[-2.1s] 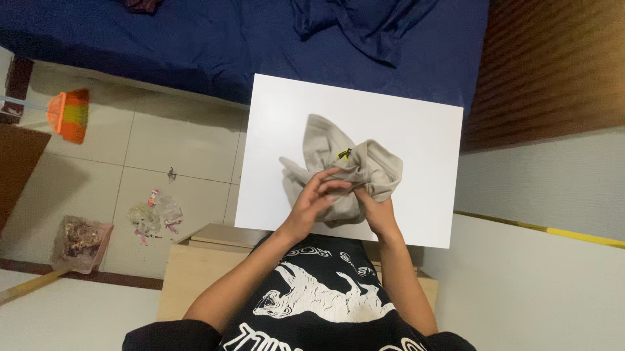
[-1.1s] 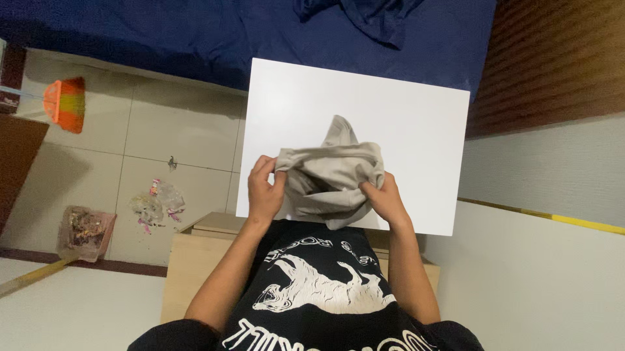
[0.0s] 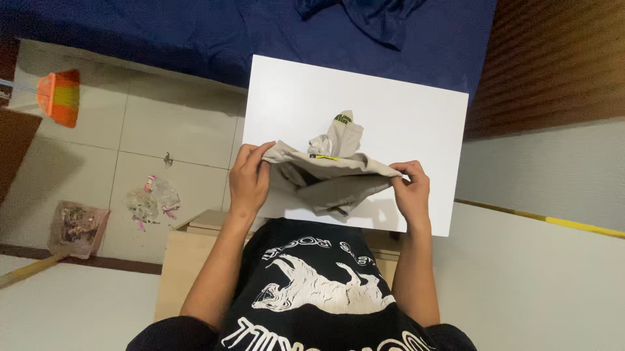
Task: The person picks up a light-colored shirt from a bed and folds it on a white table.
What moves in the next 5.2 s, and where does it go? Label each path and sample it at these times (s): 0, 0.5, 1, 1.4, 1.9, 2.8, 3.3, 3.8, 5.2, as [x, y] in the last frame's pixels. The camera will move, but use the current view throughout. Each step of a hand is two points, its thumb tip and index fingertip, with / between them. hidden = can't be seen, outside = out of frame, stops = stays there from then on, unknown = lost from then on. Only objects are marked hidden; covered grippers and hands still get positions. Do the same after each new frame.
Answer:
light beige printed T-shirt: [332, 172] [329, 168] [328, 161] [330, 170] [331, 171] [341, 174] [339, 179] [336, 172] [323, 191]
left hand: [264, 163]/[273, 142] [304, 184]/[299, 184] [325, 197]/[327, 179] [302, 199]/[307, 185] [306, 195]/[311, 187] [313, 210]/[312, 185] [308, 197]/[306, 193] [330, 208]/[327, 200] [290, 207]/[292, 202]
right hand: [394, 175]/[389, 168] [363, 183]/[367, 156] [329, 196]/[326, 170] [342, 190]/[346, 179] [354, 186]/[371, 149] [344, 201]/[341, 190] [361, 203]/[359, 193] [332, 210]/[325, 201] [376, 189]/[362, 183]

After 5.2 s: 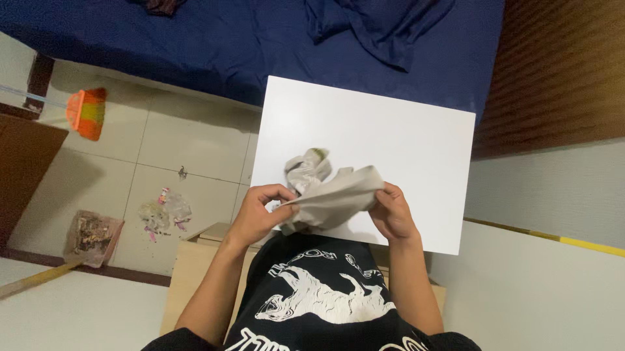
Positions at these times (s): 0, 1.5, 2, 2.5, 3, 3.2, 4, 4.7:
light beige printed T-shirt: [327, 194] [389, 195] [347, 191] [342, 185] [333, 186] [334, 185] [333, 183] [342, 185]
left hand: [294, 209]/[296, 204] [247, 180]/[246, 171] [294, 203]/[295, 192] [301, 210]/[305, 191] [286, 191]/[284, 181] [303, 203]/[303, 195] [298, 194]/[300, 181] [295, 194]/[301, 181]
right hand: [380, 192]/[366, 186] [582, 207]/[571, 183] [453, 171]/[463, 161] [319, 211]/[320, 202] [335, 203]/[337, 199] [326, 214]/[324, 201] [335, 197]/[335, 190] [353, 210]/[342, 209]

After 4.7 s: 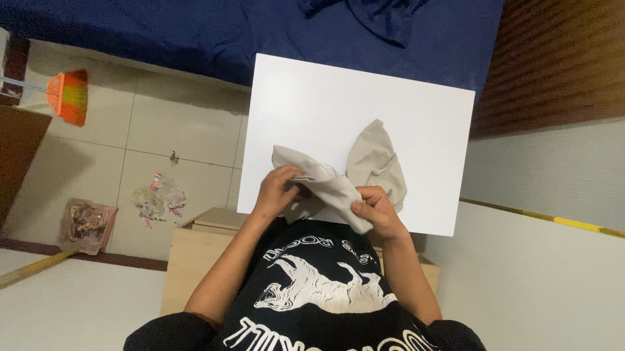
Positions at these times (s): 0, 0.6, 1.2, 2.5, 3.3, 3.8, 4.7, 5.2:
light beige printed T-shirt: [344, 180] [334, 172] [342, 171] [330, 157] [325, 159] [308, 165] [310, 172] [305, 181]
left hand: [297, 189]/[302, 176] [265, 154]/[266, 151] [295, 164]/[298, 170] [231, 143]/[206, 132] [333, 212]/[336, 203] [321, 209]/[326, 187] [330, 214]/[333, 212] [338, 220]/[338, 219]
right hand: [355, 205]/[344, 204] [404, 172]/[393, 166] [340, 204]/[334, 193] [428, 178]/[437, 169] [350, 174]/[347, 172] [330, 195]/[328, 192] [330, 225]/[328, 193] [359, 236]/[351, 212]

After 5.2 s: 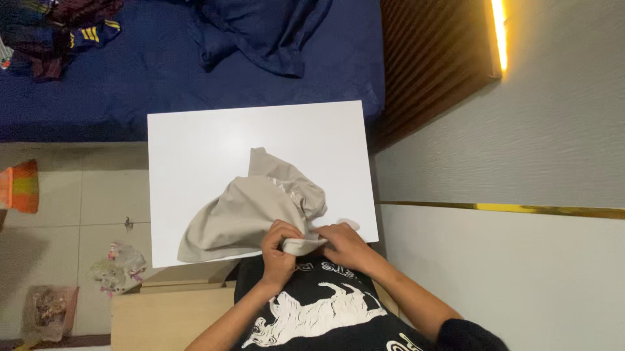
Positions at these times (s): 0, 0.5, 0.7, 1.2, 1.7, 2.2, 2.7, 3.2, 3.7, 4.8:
light beige printed T-shirt: [260, 210] [271, 207] [272, 205] [265, 197] [265, 198] [281, 199] [286, 200] [288, 194] [279, 196] [284, 201]
left hand: [299, 240]/[298, 240] [307, 234]/[299, 236] [307, 234]/[298, 236] [309, 228]/[303, 228] [317, 226]/[313, 220] [331, 222]/[323, 210] [295, 219]/[293, 204] [260, 215]/[247, 203] [215, 235]/[211, 222] [307, 222]/[308, 205]
right hand: [325, 250]/[312, 229] [325, 222]/[319, 219] [337, 212]/[330, 213] [338, 202]/[330, 205] [339, 198]/[330, 200] [347, 180]/[338, 180] [356, 177]/[348, 180] [361, 177]/[349, 173] [362, 174]/[361, 163] [345, 205]/[331, 200]

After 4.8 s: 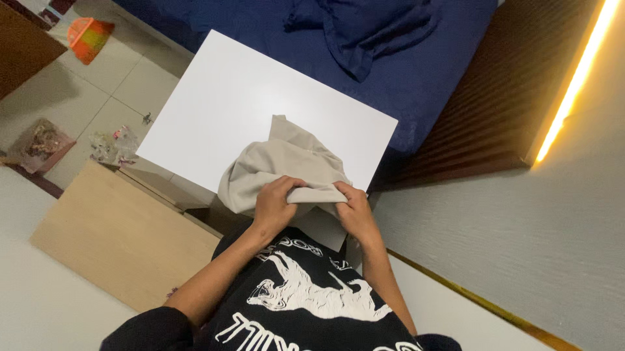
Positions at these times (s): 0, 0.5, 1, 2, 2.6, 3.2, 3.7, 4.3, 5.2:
light beige printed T-shirt: [283, 168] [280, 168] [279, 166] [295, 172] [294, 168] [298, 168] [294, 182] [302, 195] [312, 174]
left hand: [295, 197]/[304, 182] [302, 208]/[307, 194] [309, 212]/[306, 174] [298, 192]/[296, 183] [290, 193]/[295, 182] [289, 179]/[299, 190] [284, 166]/[307, 175] [289, 187]/[303, 200] [263, 165]/[267, 164]
right hand: [337, 199]/[326, 188] [314, 210]/[304, 189] [324, 194]/[316, 185] [366, 172]/[357, 174] [318, 199]/[330, 159] [335, 189]/[330, 171] [279, 237]/[276, 208] [343, 186]/[329, 196] [372, 167]/[366, 159]

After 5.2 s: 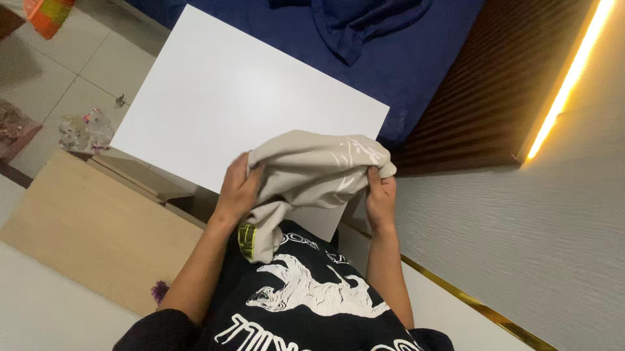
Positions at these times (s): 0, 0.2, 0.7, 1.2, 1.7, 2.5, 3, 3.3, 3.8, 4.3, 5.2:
light beige printed T-shirt: [312, 174] [318, 166] [323, 183] [305, 187] [326, 173] [326, 190] [320, 195] [302, 203] [273, 207] [278, 189] [308, 199]
left hand: [264, 164]/[267, 163] [259, 157]/[261, 146] [296, 185]/[300, 153] [288, 168]/[293, 165] [290, 170]/[293, 169] [315, 231]/[319, 182] [303, 213]/[315, 179] [302, 210]/[321, 192] [246, 179]/[268, 167] [247, 158]/[273, 141] [260, 182]/[305, 170]
right hand: [373, 167]/[366, 159] [379, 173]/[375, 163] [337, 202]/[326, 198] [329, 190]/[323, 199] [373, 171]/[378, 152] [330, 220]/[331, 200] [321, 211]/[324, 188] [307, 228]/[303, 202] [333, 217]/[333, 203] [331, 230]/[329, 203] [356, 239]/[348, 222]

